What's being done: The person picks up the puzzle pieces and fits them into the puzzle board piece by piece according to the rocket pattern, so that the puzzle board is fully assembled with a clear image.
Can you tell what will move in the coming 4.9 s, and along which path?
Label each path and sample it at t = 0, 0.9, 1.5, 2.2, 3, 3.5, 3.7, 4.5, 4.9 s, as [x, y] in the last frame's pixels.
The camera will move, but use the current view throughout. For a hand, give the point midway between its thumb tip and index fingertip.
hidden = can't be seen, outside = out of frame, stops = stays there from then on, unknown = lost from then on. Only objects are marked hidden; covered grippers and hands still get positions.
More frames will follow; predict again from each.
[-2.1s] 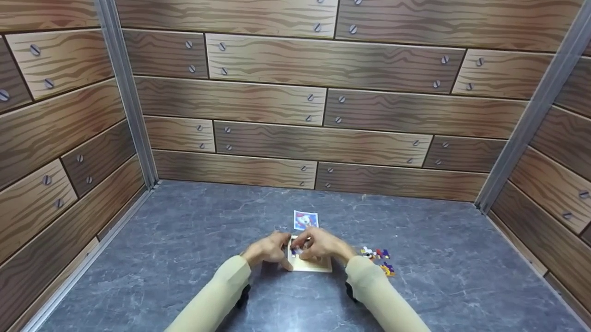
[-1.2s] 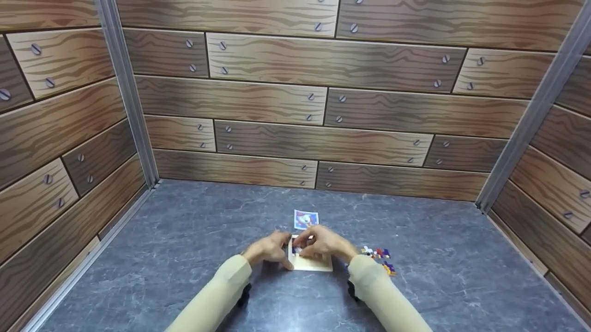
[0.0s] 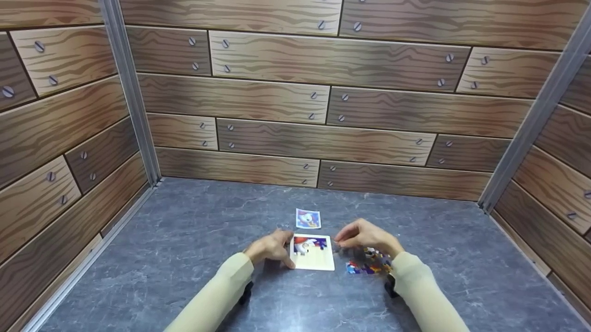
white, black and yellow puzzle piece: [370, 252] [370, 252] [370, 252] [369, 250] [367, 247] [362, 245] [358, 246] [344, 244] [339, 245]
right hand: [345, 246] [368, 245] [374, 250] [372, 254] [370, 251] [365, 242] [361, 241] [348, 241] [345, 243]

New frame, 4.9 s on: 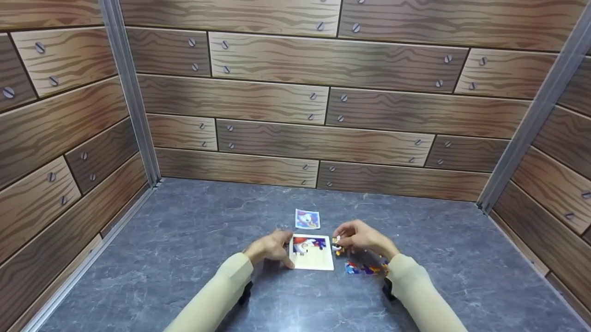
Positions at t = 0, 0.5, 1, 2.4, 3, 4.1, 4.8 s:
white, black and yellow puzzle piece: [338, 245] [330, 247] [323, 248] [310, 250] stops
right hand: [344, 243] [337, 246] [329, 247] [317, 250] [317, 255] [333, 246] [356, 248]

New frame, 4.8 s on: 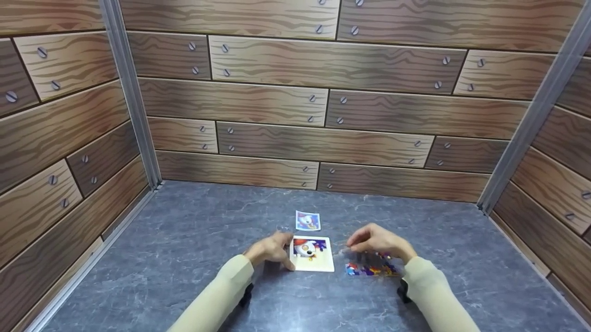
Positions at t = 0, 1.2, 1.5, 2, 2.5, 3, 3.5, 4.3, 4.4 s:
red, purple and white puzzle piece: [384, 255] [384, 255] [383, 252] [381, 251] [375, 250] [359, 252] [340, 252] [325, 252] [324, 252]
right hand: [356, 249] [385, 254] [386, 255] [386, 255] [381, 249] [363, 248] [345, 250] [331, 251] [330, 251]

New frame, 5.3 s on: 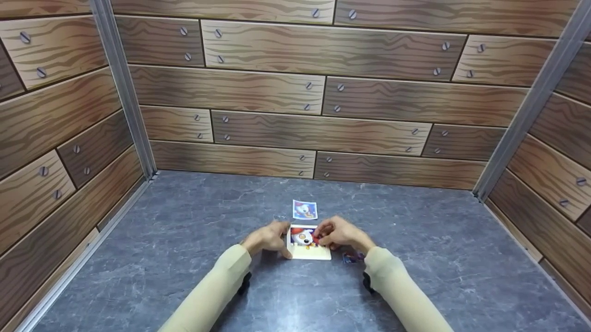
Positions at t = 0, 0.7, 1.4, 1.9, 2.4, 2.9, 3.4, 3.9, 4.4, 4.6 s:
light blue and red puzzle piece: [349, 258] [349, 258] [349, 258] [349, 258] [349, 258] [347, 258] [346, 256] [347, 255] [343, 249] [340, 248]
right hand: [325, 243] [323, 244] [338, 240] [351, 253] [353, 260] [354, 261] [352, 260] [354, 258] [349, 249] [345, 245]

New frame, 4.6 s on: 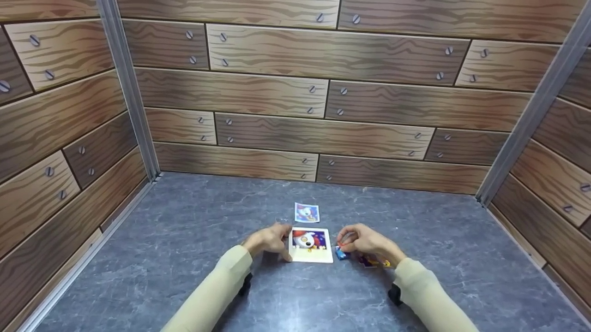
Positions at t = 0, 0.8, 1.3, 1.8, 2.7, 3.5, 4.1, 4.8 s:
light blue and red puzzle piece: [342, 252] [316, 252] [303, 250] [299, 251] stops
right hand: [347, 248] [323, 250] [312, 248] [308, 249] [309, 250] [324, 248] [345, 257] [371, 256]

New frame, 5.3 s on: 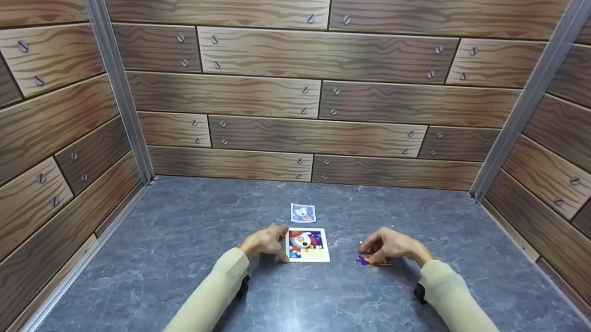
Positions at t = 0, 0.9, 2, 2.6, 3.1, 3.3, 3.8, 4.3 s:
purple and orange puzzle piece: [365, 260] [364, 260] [346, 251] [327, 247] [315, 250] [311, 250] [306, 252] [305, 252]
right hand: [371, 259] [371, 264] [351, 252] [331, 248] [323, 252] [320, 253] stops

